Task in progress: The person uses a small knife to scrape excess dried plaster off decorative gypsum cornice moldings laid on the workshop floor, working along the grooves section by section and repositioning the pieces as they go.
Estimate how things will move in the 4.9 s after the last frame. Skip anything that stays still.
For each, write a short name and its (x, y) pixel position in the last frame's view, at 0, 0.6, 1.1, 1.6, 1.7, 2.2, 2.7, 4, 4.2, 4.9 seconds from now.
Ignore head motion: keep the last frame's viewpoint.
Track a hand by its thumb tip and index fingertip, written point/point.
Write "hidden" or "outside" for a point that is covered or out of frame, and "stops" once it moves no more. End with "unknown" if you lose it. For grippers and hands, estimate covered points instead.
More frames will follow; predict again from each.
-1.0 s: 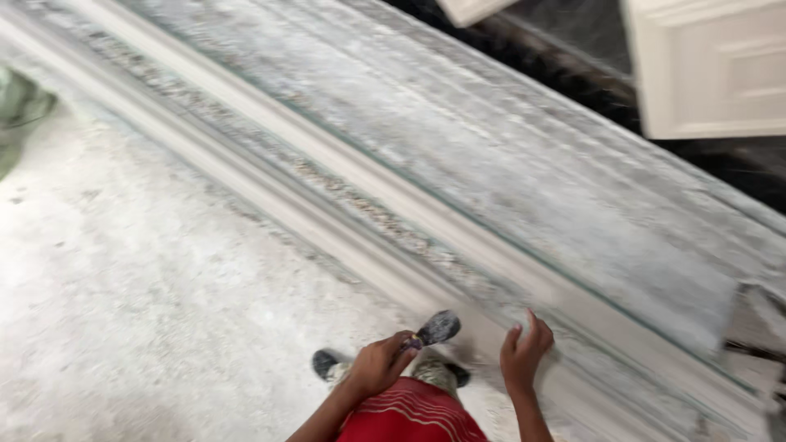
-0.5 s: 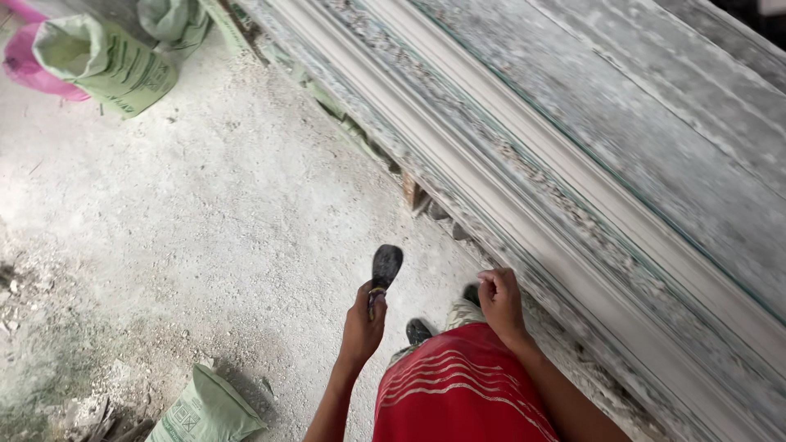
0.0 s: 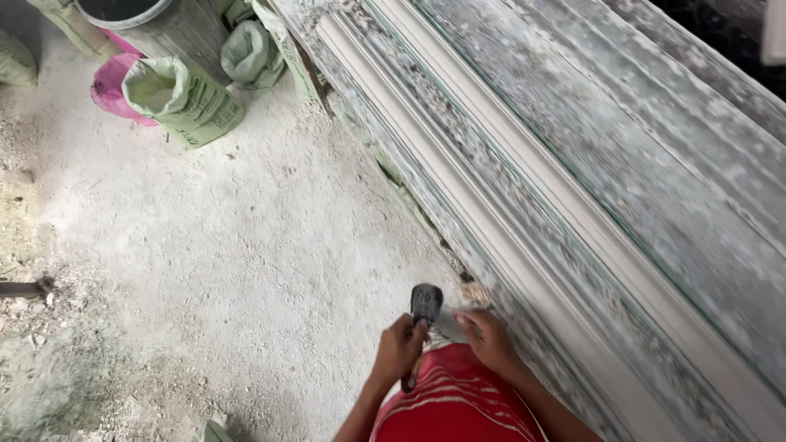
small putty knife with purple handle: (422, 314) (406, 148) (412, 96) (393, 74) (384, 64) (394, 77) (429, 104) (391, 55) (413, 81) (422, 95)
left hand: (422, 323)/(419, 333) (403, 149)/(404, 164) (402, 100)/(408, 83) (384, 82)/(388, 74) (376, 76)/(380, 62) (383, 82)/(385, 76) (409, 95)/(408, 91) (371, 49)/(390, 59) (390, 61)/(404, 73) (402, 77)/(421, 91)
right hand: (462, 317)/(459, 312) (407, 172)/(413, 148) (410, 102)/(420, 94) (393, 77)/(398, 70) (384, 69)/(388, 60) (390, 76)/(395, 69) (423, 109)/(429, 105) (482, 223)/(504, 230) (479, 216)/(502, 221) (473, 216)/(498, 222)

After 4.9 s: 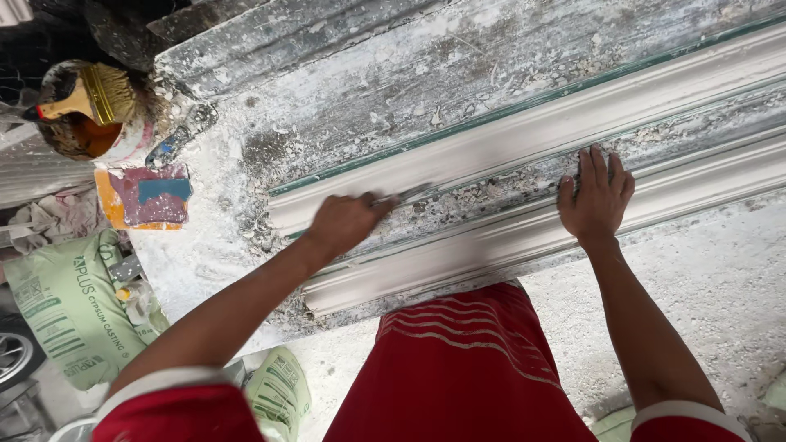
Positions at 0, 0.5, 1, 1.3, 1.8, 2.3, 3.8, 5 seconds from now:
small putty knife with purple handle: (400, 196) (435, 186) (425, 194) (392, 203) (430, 189) (463, 171) (460, 190) (556, 166)
left hand: (367, 214)/(396, 197) (402, 207)/(430, 186) (384, 215)/(415, 198) (386, 216)/(409, 197) (421, 203)/(443, 181) (438, 186)/(457, 171) (425, 206)/(460, 183) (502, 191)/(532, 168)
right hand: (568, 179)/(584, 152) (566, 180)/(585, 153) (564, 183)/(583, 159) (562, 185)/(580, 161) (554, 187)/(572, 163) (567, 194)/(582, 167) (673, 149)/(691, 122) (670, 151)/(686, 123)

